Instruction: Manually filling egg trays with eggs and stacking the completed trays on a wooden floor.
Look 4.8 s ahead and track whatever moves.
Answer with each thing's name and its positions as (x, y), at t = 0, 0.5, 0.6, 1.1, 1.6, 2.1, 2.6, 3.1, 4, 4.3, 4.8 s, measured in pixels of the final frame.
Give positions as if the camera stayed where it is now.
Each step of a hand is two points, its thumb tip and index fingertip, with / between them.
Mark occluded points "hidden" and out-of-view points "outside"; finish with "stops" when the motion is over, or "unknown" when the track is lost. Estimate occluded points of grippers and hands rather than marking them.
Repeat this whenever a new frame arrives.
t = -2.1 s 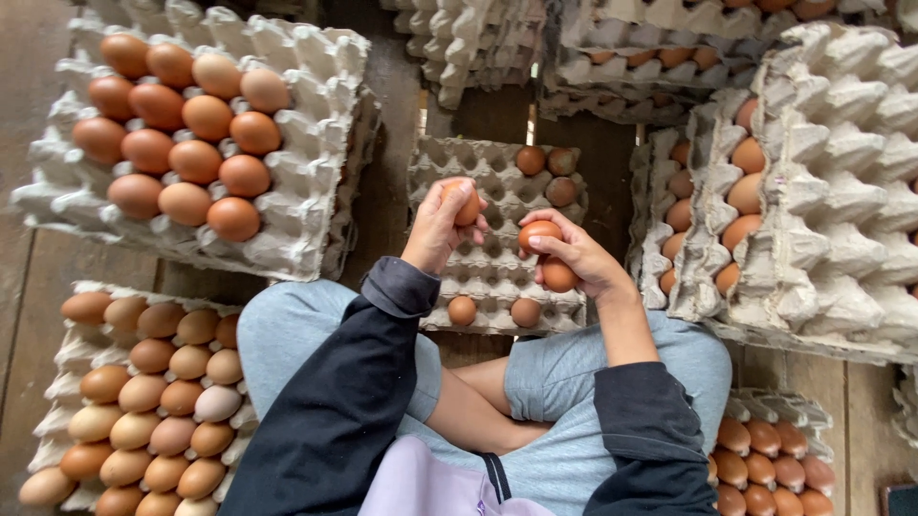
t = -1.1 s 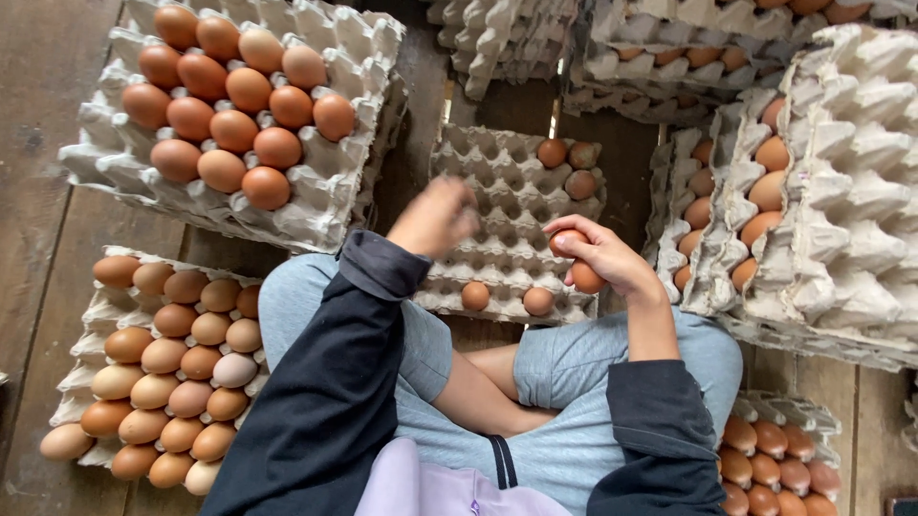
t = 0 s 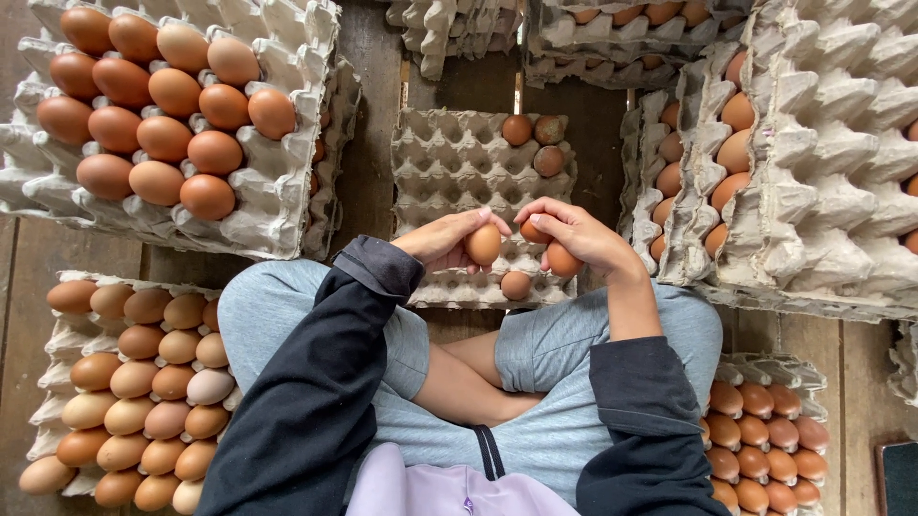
reddish-brown egg: (538, 228) (530, 232) (527, 233) (525, 234) (569, 193) (479, 202) (472, 182) (478, 172) (269, 41) outside outside
brown egg: (564, 258) (558, 262) (554, 263) (554, 263) (586, 230) (561, 196) (539, 167) (585, 214) (547, 236) stops
light brown egg: (483, 244) (442, 198) (378, 165) (261, 149) (266, 156) stops
brown egg: (516, 129) (516, 129) (516, 129) (516, 129) (516, 129) (516, 129) (515, 128) (550, 177) (521, 208) stops
left hand: (486, 212)/(502, 228) (454, 187)/(457, 184) (373, 142)/(384, 143) (291, 133)/(264, 131) (500, 199)/(489, 154) (476, 173)/(491, 189) (440, 154)/(480, 150) (455, 148)/(489, 146) (315, 38)/(253, 2) outside (235, 17)/outside
right hand: (535, 221)/(517, 221) (528, 223)/(512, 227) (526, 224)/(510, 228) (525, 224)/(509, 228) (573, 179)/(576, 177) (530, 153)/(537, 123) (509, 143)/(518, 118) (558, 180)/(533, 163) (504, 206)/(509, 205) stops

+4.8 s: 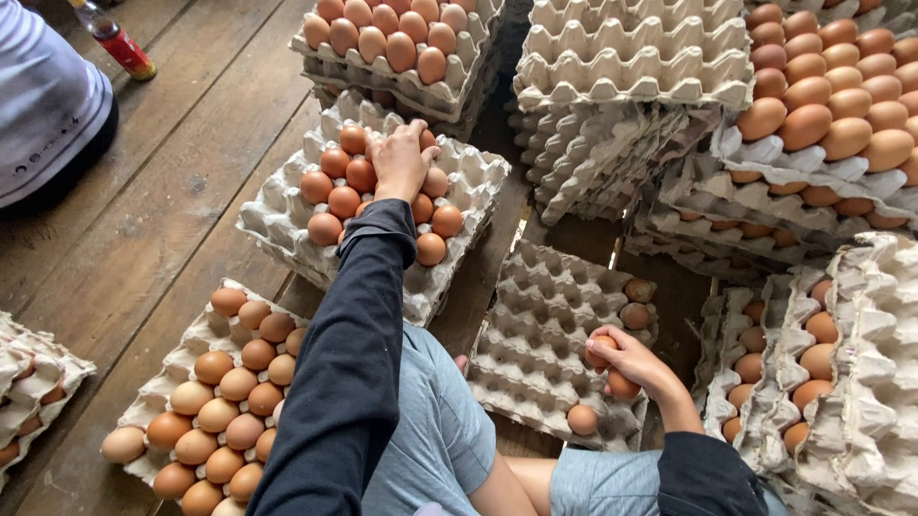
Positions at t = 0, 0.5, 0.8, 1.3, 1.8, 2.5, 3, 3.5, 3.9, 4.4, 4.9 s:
brown egg: (622, 383) (639, 372) (666, 384) (680, 382) (671, 386) (681, 397) (667, 396) (658, 392) (649, 388) (639, 392) (634, 392)
pinkish-brown egg: (581, 419) (581, 419) (580, 415) (614, 375) (611, 349) (598, 333) (531, 218) (458, 194) stops
brown egg: (601, 351) (618, 339) (651, 346) (658, 341) (650, 350) (649, 355) (642, 356) (633, 353) (629, 345) (612, 351) (606, 351)
left hand: (435, 154)/(425, 127) (584, 330)/(586, 304) (572, 430)/(591, 395) (619, 362)/(628, 360) (609, 334)/(626, 325) (587, 292)/(615, 319) (550, 236)/(542, 202) (474, 193)/(459, 178) (601, 310)/(606, 298) (560, 256)/(557, 237) (466, 210)/(441, 184)
right hand: (588, 345)/(587, 342) (624, 325)/(610, 324) (660, 332)/(647, 326) (673, 332)/(655, 326) (662, 339)/(645, 335) (671, 357)/(642, 333) (655, 349)/(630, 336) (646, 344)/(620, 332) (649, 338)/(622, 324) (624, 342)/(605, 341) (621, 340)/(603, 338)

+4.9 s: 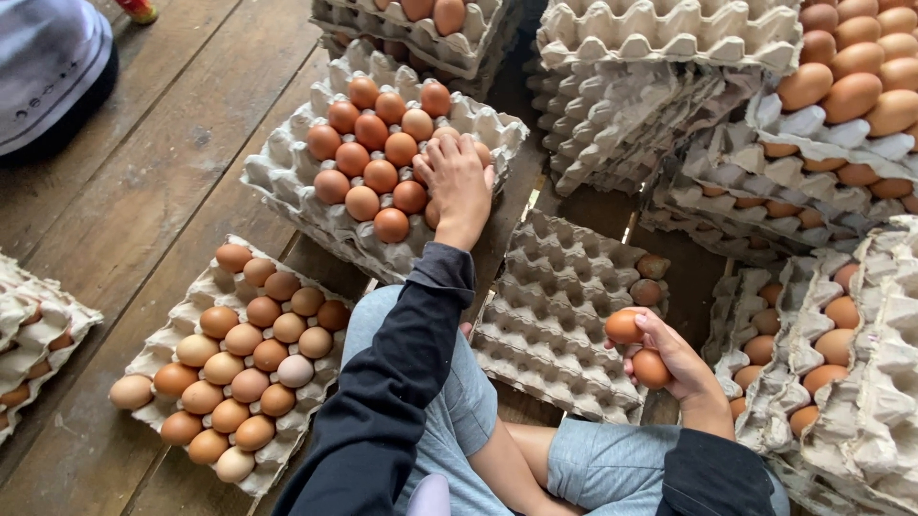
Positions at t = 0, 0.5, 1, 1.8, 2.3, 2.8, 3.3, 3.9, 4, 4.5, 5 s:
brown egg: (651, 368) (658, 369) (656, 369) (650, 361) (658, 325) (670, 353) (658, 361) (802, 419) (835, 432) outside outside
pinkish-brown egg: (478, 155) (342, 103) (275, 153) (305, 164) stops
brown egg: (625, 325) (634, 329) (634, 327) (602, 307) (600, 300) (605, 306) (638, 318) outside outside outside outside
left hand: (490, 172)/(466, 142) (363, 110)/(333, 92) (261, 152)/(276, 142) (603, 283)/(623, 288) (608, 280)/(623, 285) (592, 268)/(627, 285) (607, 267)/(638, 294) (602, 268)/(627, 288) (601, 269)/(626, 287) (594, 266)/(618, 281) (591, 266)/(614, 280)
right hand: (643, 315)/(623, 312) (648, 317)/(624, 326) (650, 317)/(621, 329) (669, 306)/(622, 299) (688, 327)/(663, 288) (665, 319)/(652, 300) (632, 331)/(646, 304) outside outside outside outside

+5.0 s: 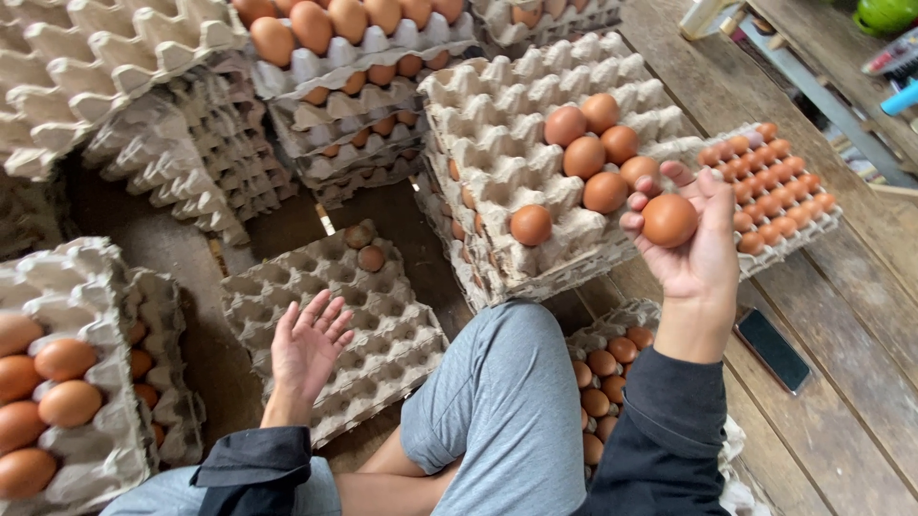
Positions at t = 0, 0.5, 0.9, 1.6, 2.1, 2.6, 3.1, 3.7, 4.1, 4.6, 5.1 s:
brown egg: (668, 219) (553, 233) (490, 248) (533, 199) (407, 286) (327, 330) (325, 331) (325, 331) (330, 330) (321, 340) (317, 339)
pale chalky egg: (372, 258) (372, 258) (372, 258) (372, 258) (372, 258) (377, 257) (350, 251) (363, 273) (356, 266) (558, 157) (545, 175)
left hand: (289, 302)/(325, 291) (299, 314)/(333, 297) (294, 310)/(326, 293) (288, 305)/(313, 293) (300, 302)/(311, 291) (311, 306)/(330, 312) (308, 310)/(329, 309) (309, 310)/(329, 309) (312, 308)/(332, 307) (308, 318)/(326, 317) (304, 322)/(322, 318)
right hand: (707, 169)/(666, 165) (572, 218)/(550, 196) (504, 257)/(475, 208) (535, 231)/(528, 160) (397, 304)/(387, 270) (379, 268)/(386, 241) (352, 256)/(338, 235) (352, 240)/(346, 265) (356, 272)/(336, 246) (524, 194)/(546, 131) (604, 140)/(618, 137)

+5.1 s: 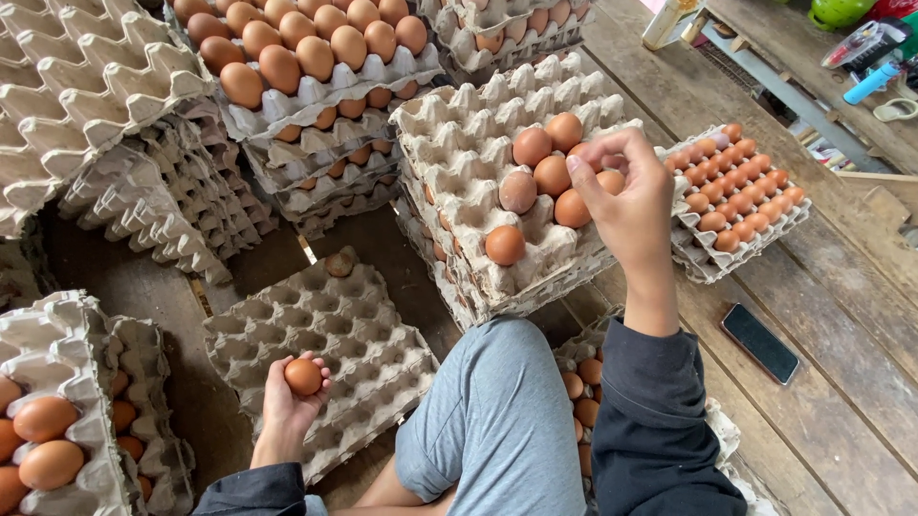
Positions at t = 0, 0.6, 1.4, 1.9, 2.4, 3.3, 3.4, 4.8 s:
brown egg: (303, 376) (308, 372) (311, 374) (308, 375) (305, 364) (331, 392) (356, 402) (622, 463)
speckled tan egg: (340, 264) (340, 264) (328, 270) (327, 272) (293, 318) (335, 343) (366, 350) outside
pale chalky egg: (518, 191) (518, 191) (518, 191) (518, 191) (518, 191) (549, 204) (573, 254) hidden
left hand: (289, 360)/(307, 354) (290, 350)/(310, 348) (291, 356)/(312, 354) (292, 357)/(308, 349) (283, 324)/(303, 311) (307, 346)/(342, 343) (340, 353)/(374, 350) (646, 435)/(656, 440)
right hand: (571, 166)/(584, 164) (363, 284)/(350, 255) (342, 284)/(319, 257) (333, 287)/(327, 259) (307, 323)/(290, 295) (535, 229)/(526, 184) (562, 269)/(551, 225) outside

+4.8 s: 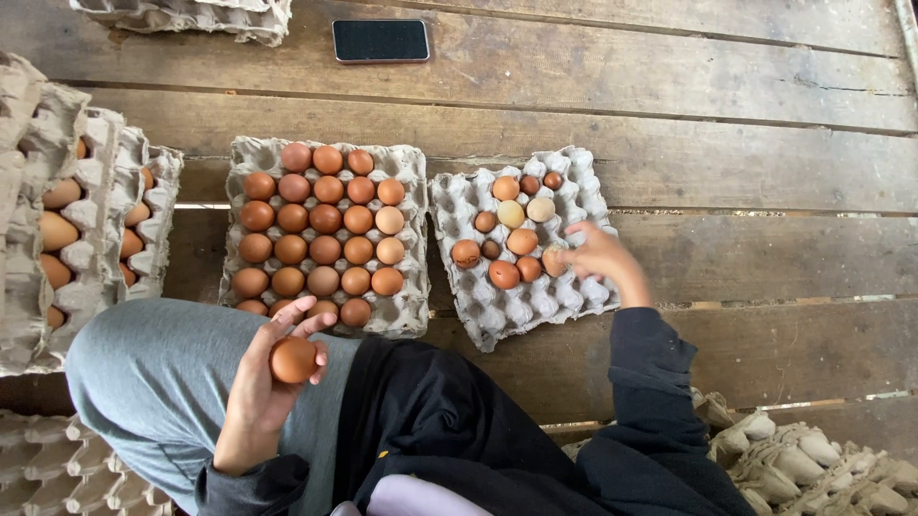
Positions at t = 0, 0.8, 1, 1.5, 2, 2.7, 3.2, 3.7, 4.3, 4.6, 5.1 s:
brown egg: (294, 360) (200, 400) (122, 510) outside outside outside outside outside outside outside outside
speckled tan egg: (555, 261) (501, 337) hidden hidden hidden hidden hidden hidden hidden hidden hidden
left hand: (281, 319)/(309, 299) (153, 400)/(193, 351) outside/(81, 476) outside outside outside outside outside outside outside outside
right hand: (562, 255)/(570, 229) (302, 315)/(262, 285) outside outside outside outside outside outside outside outside outside

